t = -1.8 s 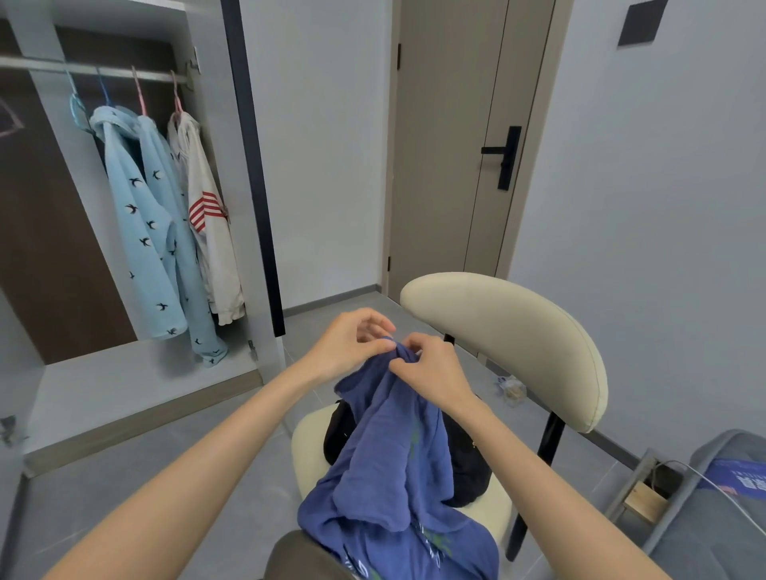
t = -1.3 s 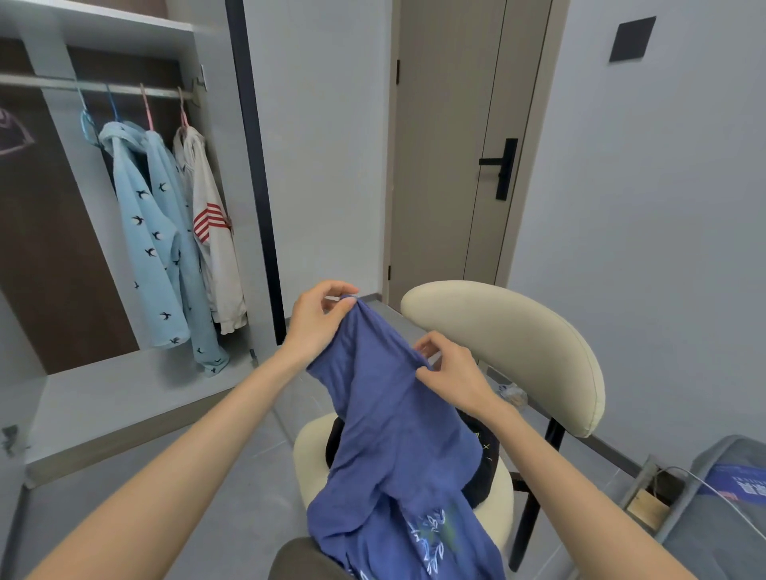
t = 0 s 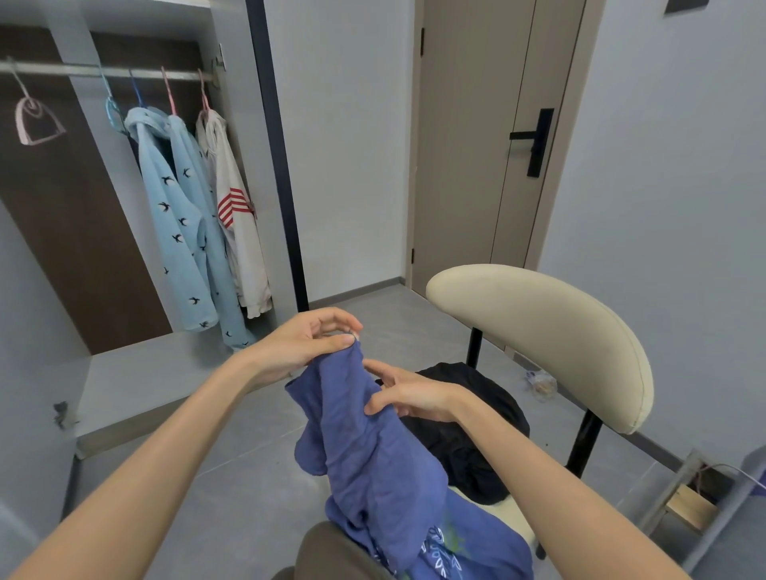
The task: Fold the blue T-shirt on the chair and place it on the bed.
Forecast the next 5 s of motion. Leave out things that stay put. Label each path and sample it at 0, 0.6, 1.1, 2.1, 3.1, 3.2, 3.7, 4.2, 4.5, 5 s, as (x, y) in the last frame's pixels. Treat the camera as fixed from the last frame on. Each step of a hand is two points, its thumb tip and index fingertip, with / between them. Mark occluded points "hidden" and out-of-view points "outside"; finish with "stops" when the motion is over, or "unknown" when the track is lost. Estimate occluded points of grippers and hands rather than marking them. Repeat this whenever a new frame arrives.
blue T-shirt: (385, 478) (388, 486) (379, 486) (377, 486) (392, 483) (391, 482) (389, 515) (380, 507) (388, 470) (389, 484)
left hand: (356, 338)/(362, 332) (328, 324)/(334, 316) (326, 325)/(330, 318) (345, 359)/(356, 342) (316, 326)/(315, 340) (318, 328)/(317, 339) (326, 392)/(326, 401) (320, 385)/(319, 398) (309, 350)/(307, 360) (327, 346)/(321, 364)
right hand: (359, 409)/(339, 371) (347, 410)/(358, 406) (355, 399)/(340, 351) (388, 373)/(392, 374) (410, 438)/(430, 433) (406, 446)/(403, 427) (411, 464)/(389, 471) (389, 432)/(387, 432) (455, 343)/(451, 339) (449, 392)/(428, 397)

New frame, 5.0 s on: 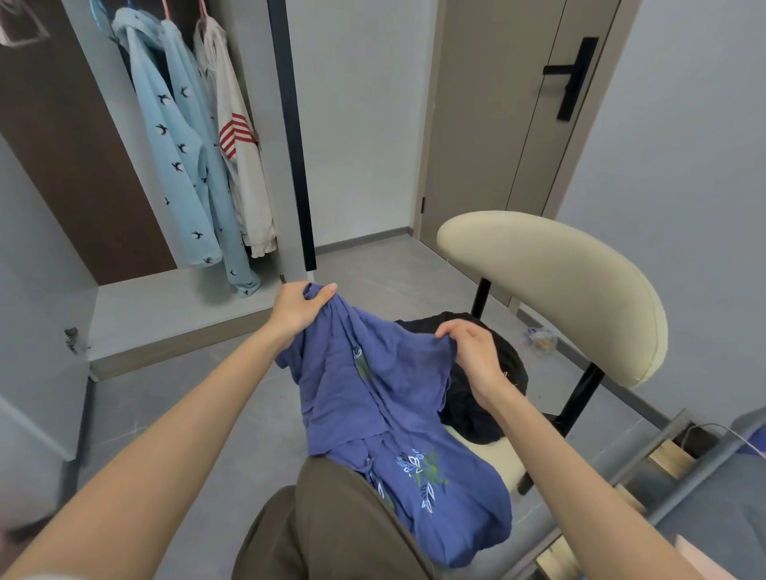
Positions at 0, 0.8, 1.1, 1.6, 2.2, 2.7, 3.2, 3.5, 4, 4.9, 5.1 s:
blue T-shirt: (389, 419) (357, 426) (357, 420) (424, 379) (439, 282) (418, 255) (415, 259) (441, 282) (433, 298) (483, 297) (522, 292)
left hand: (334, 283)/(326, 300) (346, 295)/(338, 312) (335, 289)/(331, 309) (332, 245)/(327, 268) (339, 28)/(329, 84) outside outside/(331, 18) (403, 27)/(380, 87) (391, 122)/(383, 167) outside/(425, 70) outside
right hand: (455, 336)/(435, 339) (359, 437)/(366, 415) (365, 412)/(366, 410) (501, 271)/(494, 269) (608, 135)/(601, 116) (602, 113)/(588, 92) (685, 66)/(669, 35) (634, 86)/(627, 62) (564, 179)/(554, 161) (748, 107)/(747, 78) outside

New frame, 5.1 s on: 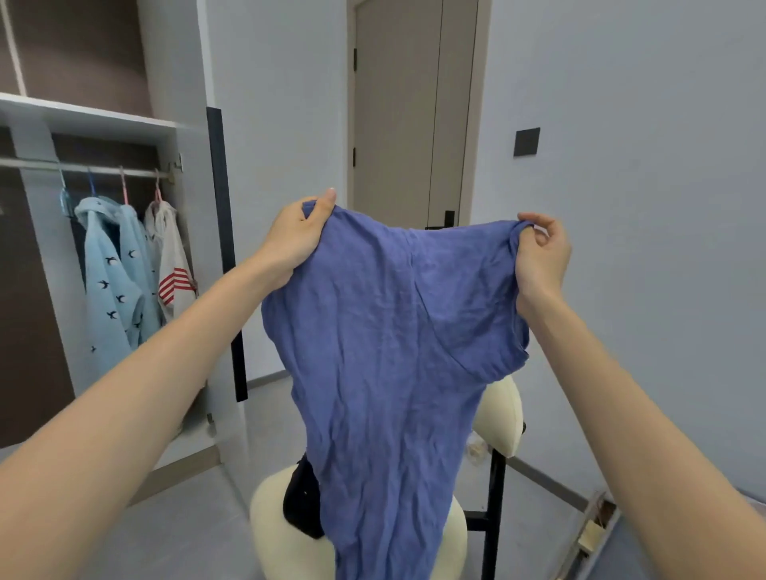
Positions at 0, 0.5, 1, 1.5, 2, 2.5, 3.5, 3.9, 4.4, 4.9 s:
blue T-shirt: (385, 377) (402, 434) (367, 477) (359, 483) (369, 524) (364, 530) (365, 520) (364, 514) (374, 550) (378, 567)
left hand: (332, 188)/(330, 227) (337, 275)/(336, 307) (314, 372)/(306, 387) (314, 399)/(303, 405) (336, 434)/(330, 445) (343, 457)/(331, 451) (318, 458)/(311, 459) (321, 450)/(312, 445) (341, 505)/(342, 488) (359, 557)/(365, 526)
right hand: (529, 231)/(522, 216) (489, 292)/(475, 281) (425, 373)/(412, 368) (384, 390)/(376, 387) (381, 455)/(380, 448) (372, 486)/(371, 497) (352, 448)/(357, 438) (361, 431)/(359, 427) (404, 475)/(379, 477) (412, 504)/(397, 518)

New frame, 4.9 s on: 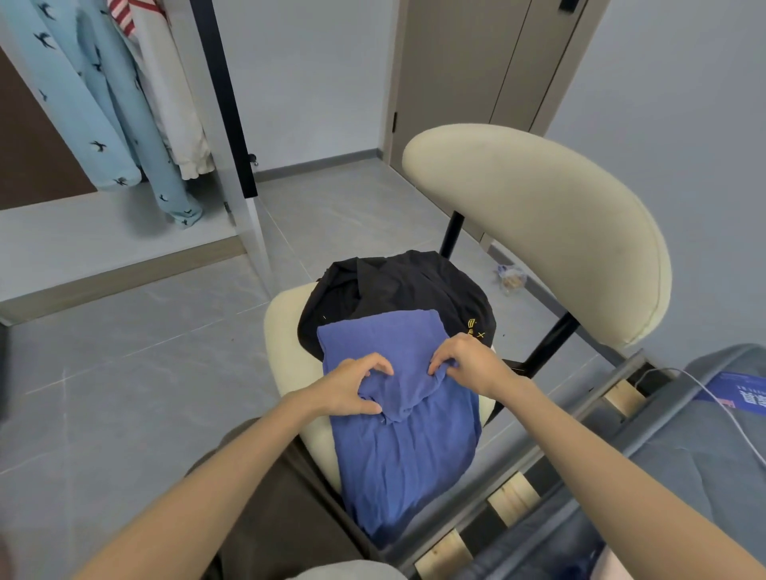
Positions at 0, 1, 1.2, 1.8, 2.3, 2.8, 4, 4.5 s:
blue T-shirt: (401, 419) (400, 412) (400, 392) (393, 347) (394, 379) (398, 380) (397, 375) (398, 367)
left hand: (381, 407)/(391, 377) (354, 342)/(341, 340) (351, 307)/(343, 306) (339, 247)/(333, 250) (342, 354)/(353, 347) (349, 343)/(326, 339) (360, 318)/(346, 330) (365, 302)/(356, 307)
right hand: (451, 363)/(430, 372) (416, 342)/(414, 320) (423, 308)/(420, 288) (443, 244)/(430, 233) (455, 349)/(439, 336) (442, 331)/(459, 336) (436, 312)/(460, 326) (420, 304)/(425, 302)

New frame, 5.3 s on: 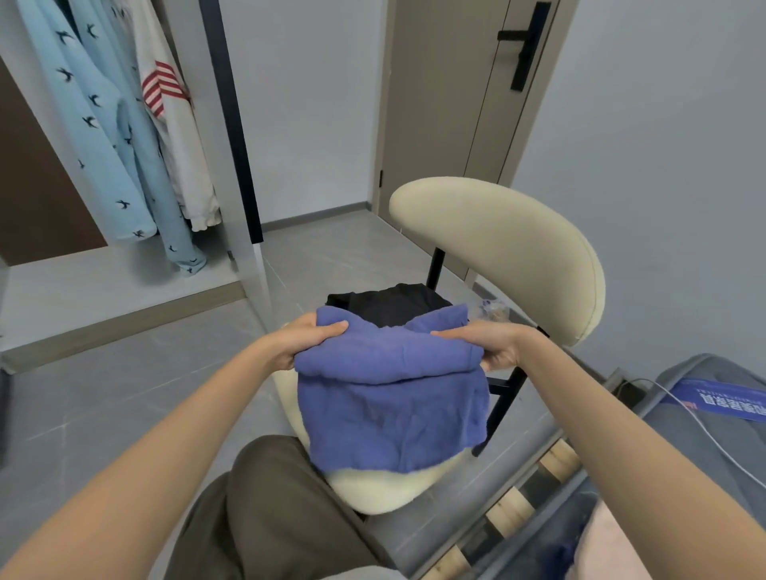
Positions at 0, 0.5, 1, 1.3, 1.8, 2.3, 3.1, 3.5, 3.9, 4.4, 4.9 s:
blue T-shirt: (393, 389) (390, 395) (387, 403) (385, 437) (387, 450) (384, 452) (632, 528) outside outside outside outside
left hand: (348, 323)/(348, 325) (355, 339)/(349, 324) (346, 364)/(345, 357) (334, 444)/(353, 416) (353, 429)/(327, 416) (352, 421)/(336, 420) (576, 430)/(568, 419) (676, 535)/(641, 477) outside/(723, 547) outside/(676, 541) (605, 483)/(618, 467)
right hand: (428, 337)/(426, 351) (437, 354)/(437, 343) (445, 389)/(440, 376) (443, 445)/(434, 429) (420, 440)/(455, 437) (414, 430)/(428, 415) (717, 520)/(734, 521) outside outside outside (693, 532)/(691, 498)

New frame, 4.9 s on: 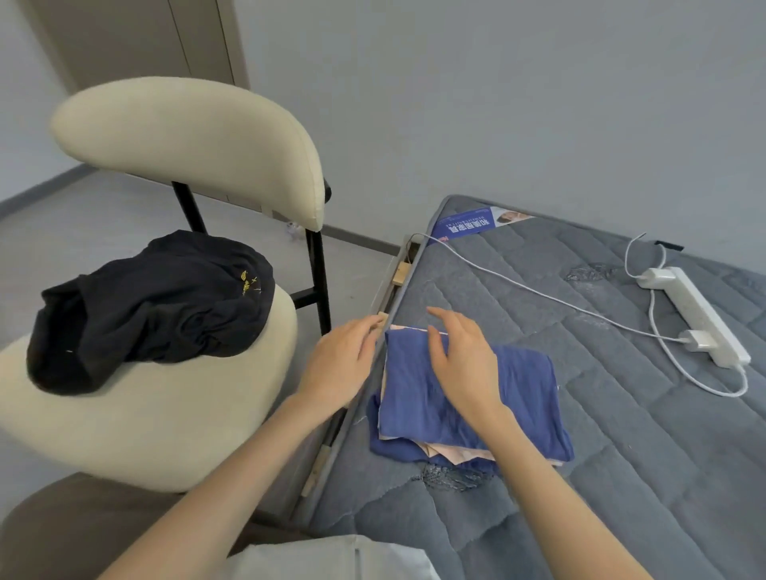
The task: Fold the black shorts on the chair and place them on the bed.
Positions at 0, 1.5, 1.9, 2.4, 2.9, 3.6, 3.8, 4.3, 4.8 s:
black shorts with yellow print: (156, 309) (109, 293) (88, 290) outside outside outside outside outside outside
left hand: (373, 330)/(382, 313) (119, 328)/(61, 287) outside outside unknown
right hand: (435, 330)/(430, 307) (117, 277)/(106, 258) outside outside unknown

